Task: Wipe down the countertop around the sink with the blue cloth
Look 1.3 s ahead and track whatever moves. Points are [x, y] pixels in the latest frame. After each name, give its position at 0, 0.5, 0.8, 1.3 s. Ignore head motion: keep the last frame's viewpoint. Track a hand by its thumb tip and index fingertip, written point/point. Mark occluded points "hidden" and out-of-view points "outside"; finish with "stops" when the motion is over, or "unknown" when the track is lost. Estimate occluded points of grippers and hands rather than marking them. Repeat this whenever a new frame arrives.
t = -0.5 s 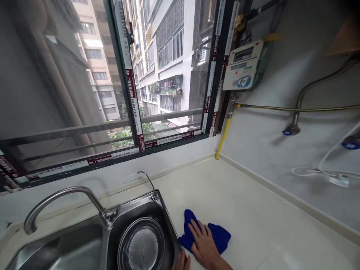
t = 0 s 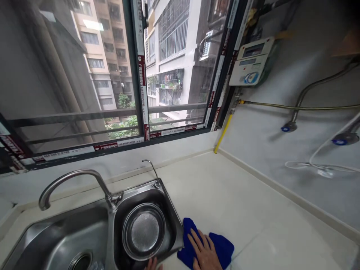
blue cloth: [205, 246] [183, 269] outside outside
right hand: [200, 261]/[187, 235] outside/[163, 265] outside/[165, 262] outside/[183, 267]

